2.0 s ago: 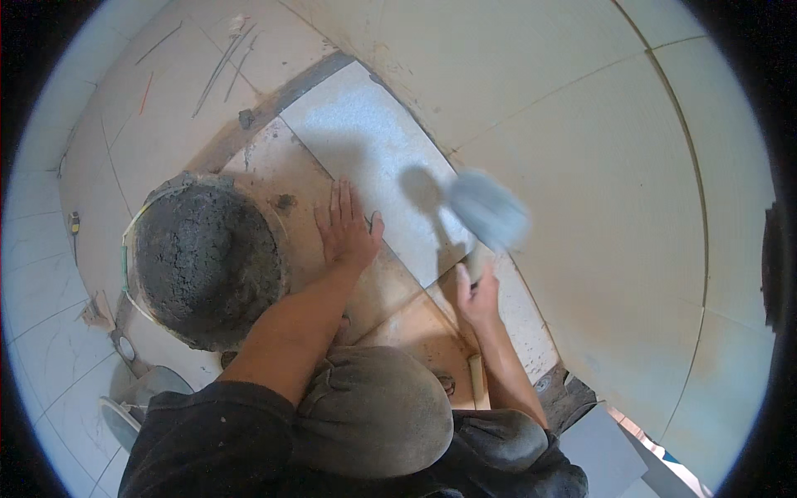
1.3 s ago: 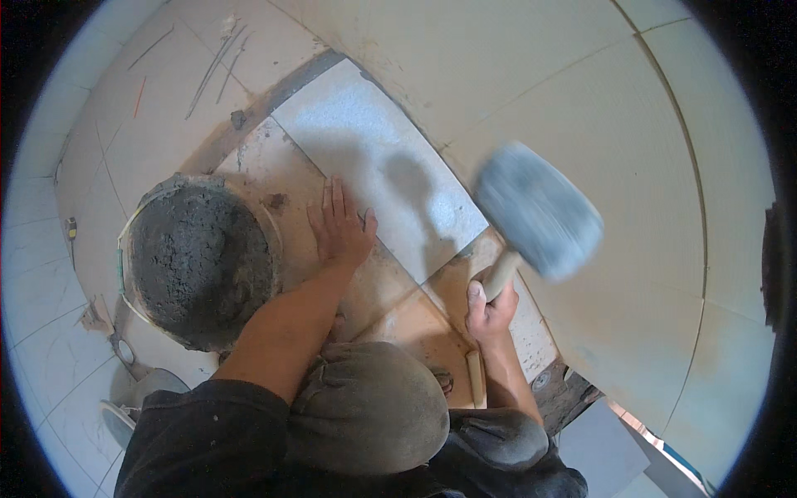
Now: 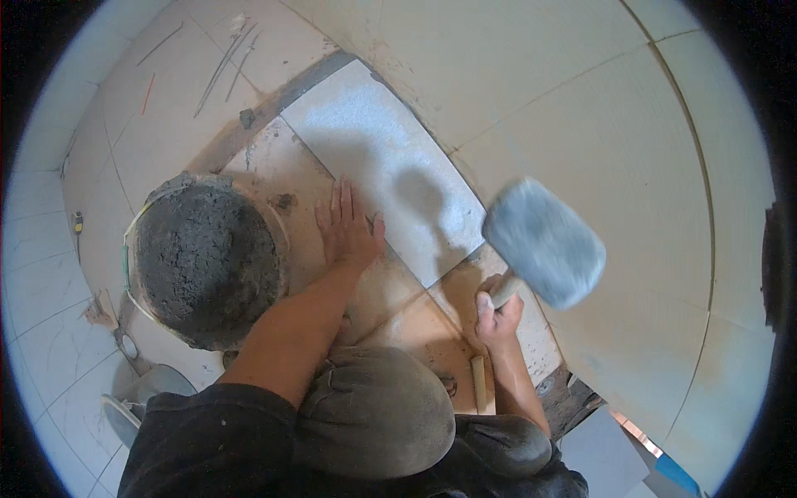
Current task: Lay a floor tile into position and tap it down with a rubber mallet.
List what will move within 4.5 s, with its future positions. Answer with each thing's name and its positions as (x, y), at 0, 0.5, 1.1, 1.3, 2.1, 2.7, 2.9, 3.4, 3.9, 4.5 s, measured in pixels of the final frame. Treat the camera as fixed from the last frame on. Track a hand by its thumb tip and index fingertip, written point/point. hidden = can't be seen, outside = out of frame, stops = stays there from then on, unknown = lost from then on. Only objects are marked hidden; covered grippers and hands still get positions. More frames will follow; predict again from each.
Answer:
rubber mallet with wooden handle: (540, 247) (470, 233) (469, 198) (609, 253) (414, 172) (409, 181) (407, 184) (403, 190) (418, 162) (384, 129)
left hand: (376, 216)/(349, 185) (371, 218)/(347, 184) (371, 215)/(348, 183) (367, 215)/(344, 184) (362, 214)/(341, 183) (378, 207)/(355, 180) (386, 210)/(367, 180) (369, 213)/(345, 185) stops
right hand: (473, 291)/(479, 279) (460, 286)/(469, 271) (466, 288)/(478, 280) (492, 276)/(497, 271) (439, 275)/(453, 264) (425, 281)/(448, 256) (427, 269)/(441, 254) (438, 282)/(443, 274) (441, 245)/(444, 239) (422, 194)/(434, 189)

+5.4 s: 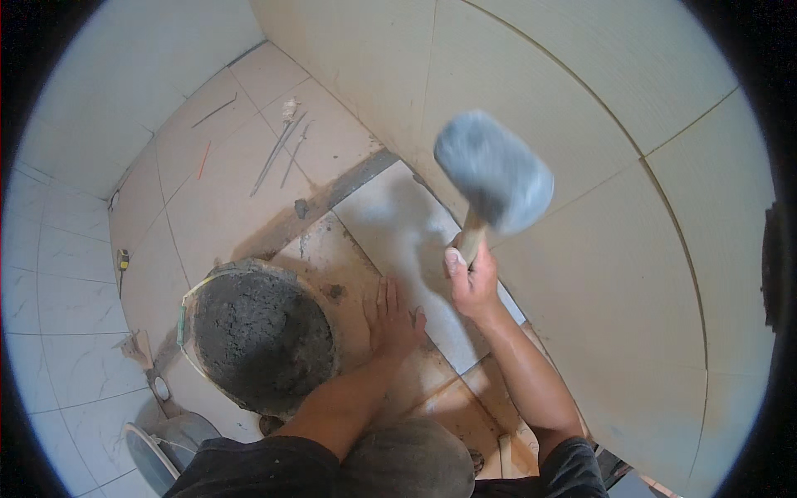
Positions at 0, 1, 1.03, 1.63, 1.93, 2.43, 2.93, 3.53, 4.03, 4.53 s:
rubber mallet with wooden handle: (492, 178) (426, 207) (404, 207) (411, 152) (418, 193) (431, 152) (449, 133) (472, 194) (389, 211) (371, 187)
right hand: (444, 254)/(452, 244) (448, 268)/(458, 258) (447, 275)/(457, 267) (438, 263)/(455, 251) (448, 272)/(462, 263) (452, 258)/(465, 253) (455, 247)/(468, 245) (470, 266)/(480, 258) (441, 281)/(452, 264) (424, 282)/(436, 268)

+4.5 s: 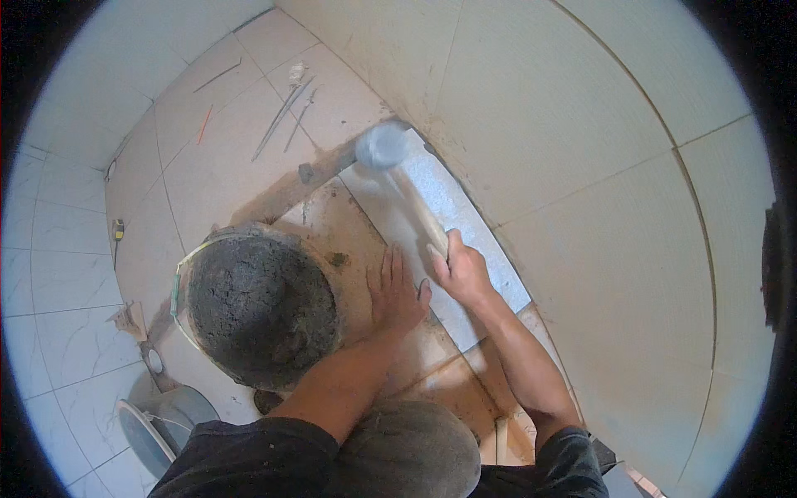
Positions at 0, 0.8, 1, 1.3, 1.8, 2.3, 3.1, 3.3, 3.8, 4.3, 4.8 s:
rubber mallet with wooden handle: (385, 152) (380, 163) (410, 123) (399, 125) (431, 208) (438, 210) (494, 267) (539, 280) (586, 351) (707, 290) (581, 180)
right hand: (434, 254)/(447, 240) (431, 247)/(446, 237) (427, 235)/(444, 224) (443, 243)/(459, 232) (471, 264)/(482, 256) (474, 281)/(484, 267) (501, 328)/(507, 319) (514, 343)/(521, 332) (523, 368)/(522, 361) (578, 338)/(560, 328) (517, 291)/(516, 288)

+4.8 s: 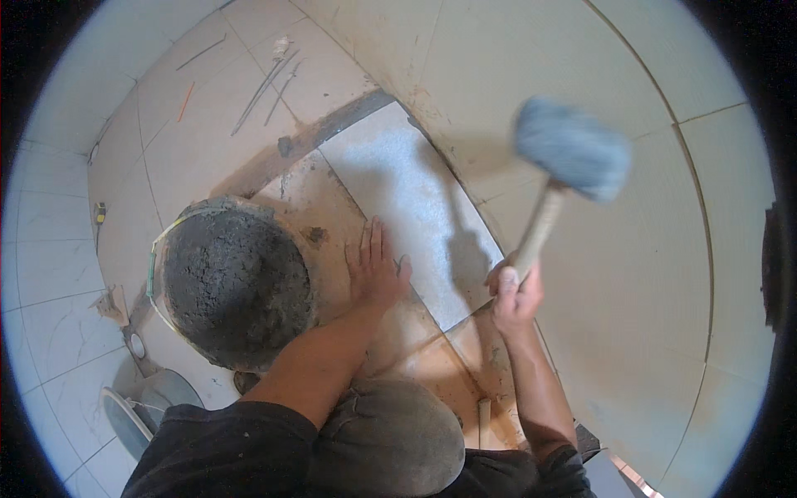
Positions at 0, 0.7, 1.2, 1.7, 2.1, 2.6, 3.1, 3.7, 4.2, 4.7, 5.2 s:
rubber mallet with wooden handle: (569, 156) (441, 148) (382, 156) (391, 125) (377, 142) (377, 108) (397, 74) (376, 151) (652, 179) (551, 161) (515, 200)
right hand: (500, 267)/(499, 265) (455, 230)/(467, 221) (433, 230)/(446, 220) (426, 224)/(440, 216) (423, 231)/(436, 225) (415, 222)/(431, 213) (412, 209)/(428, 203) (429, 224)/(443, 215) (474, 185)/(478, 178) (471, 204)/(483, 197) (482, 248)/(491, 241)

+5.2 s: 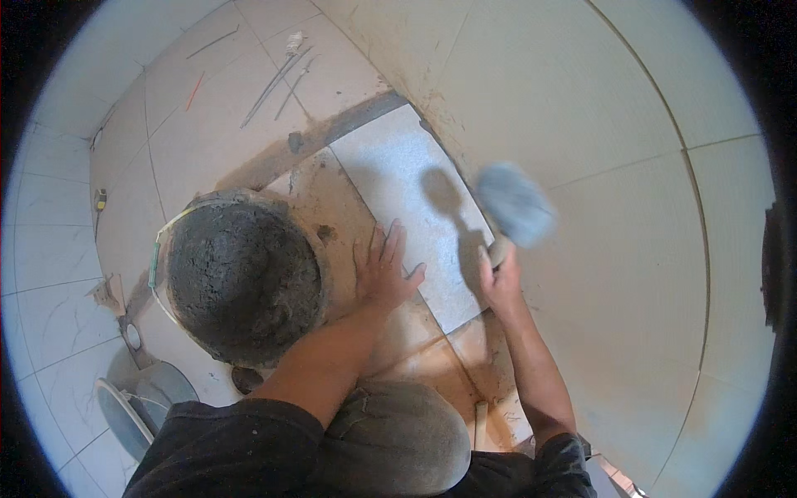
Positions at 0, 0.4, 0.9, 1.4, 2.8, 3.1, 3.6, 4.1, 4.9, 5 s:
rubber mallet with wooden handle: (514, 208) (552, 244) (533, 273) (501, 276) (512, 278) (502, 283) (497, 265) (539, 258) (504, 263) (551, 246)
right hand: (481, 253)/(490, 247) (494, 278)/(500, 269) (499, 303)/(505, 299) (509, 333)/(515, 331) (486, 348)/(498, 340) (490, 346)/(500, 344) (489, 339)/(497, 339) (495, 340)/(504, 338) (495, 341)/(506, 340) (505, 337)/(516, 338)

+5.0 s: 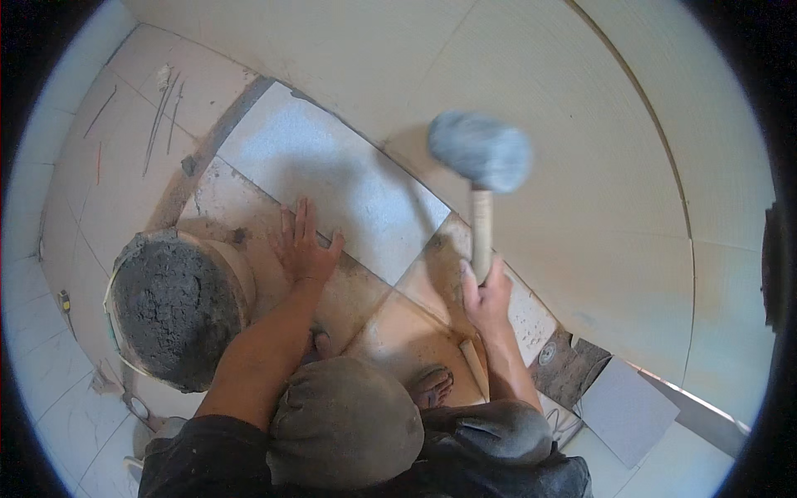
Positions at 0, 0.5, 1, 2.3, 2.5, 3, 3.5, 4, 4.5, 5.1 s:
rubber mallet with wooden handle: (481, 158) (516, 195) (599, 224) (398, 191) (504, 202) (493, 245) (440, 266) (393, 233) outside (324, 133)
right hand: (463, 269)/(477, 266) (462, 275)/(476, 264) (510, 268)/(516, 252) (432, 244)/(441, 236) (443, 253)/(449, 248) (440, 274)/(444, 265) (432, 288)/(437, 270) (433, 288)/(437, 269) (393, 148)/(383, 137) (335, 183)/(344, 176)

